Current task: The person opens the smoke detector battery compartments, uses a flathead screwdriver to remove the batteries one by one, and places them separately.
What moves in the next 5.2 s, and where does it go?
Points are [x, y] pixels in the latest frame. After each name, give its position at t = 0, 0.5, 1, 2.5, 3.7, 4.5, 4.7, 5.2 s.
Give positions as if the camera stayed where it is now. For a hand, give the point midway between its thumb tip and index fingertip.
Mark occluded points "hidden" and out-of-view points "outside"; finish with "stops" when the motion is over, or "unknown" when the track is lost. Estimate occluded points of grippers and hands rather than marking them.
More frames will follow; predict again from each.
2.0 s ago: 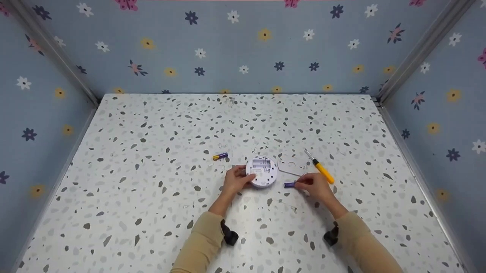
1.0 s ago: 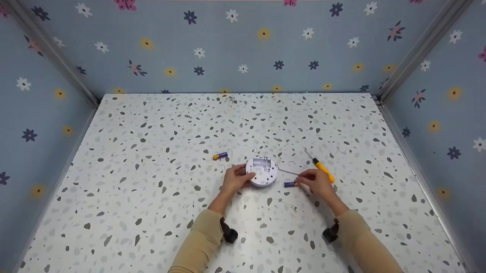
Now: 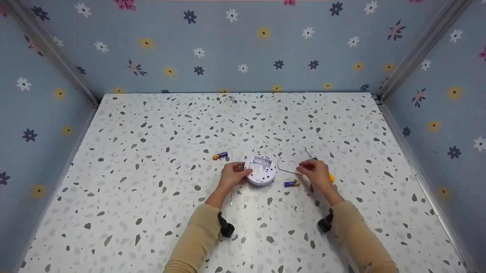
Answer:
white mounting plate: [291, 165] [291, 165] [290, 164] [290, 164] [282, 161] [267, 161] [264, 162] [261, 165]
left hand: [243, 164] [244, 161] [244, 157] [248, 151] [239, 155] [238, 158] stops
right hand: [293, 163] [292, 160] [289, 160] [287, 162] [279, 159] [264, 160] [261, 161] [257, 162]

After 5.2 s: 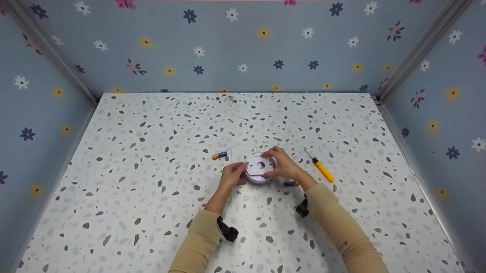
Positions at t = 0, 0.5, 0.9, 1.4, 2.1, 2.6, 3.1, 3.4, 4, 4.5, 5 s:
right hand: [257, 162] [256, 163] [256, 162] [261, 153] [263, 152] [263, 153] [263, 155] stops

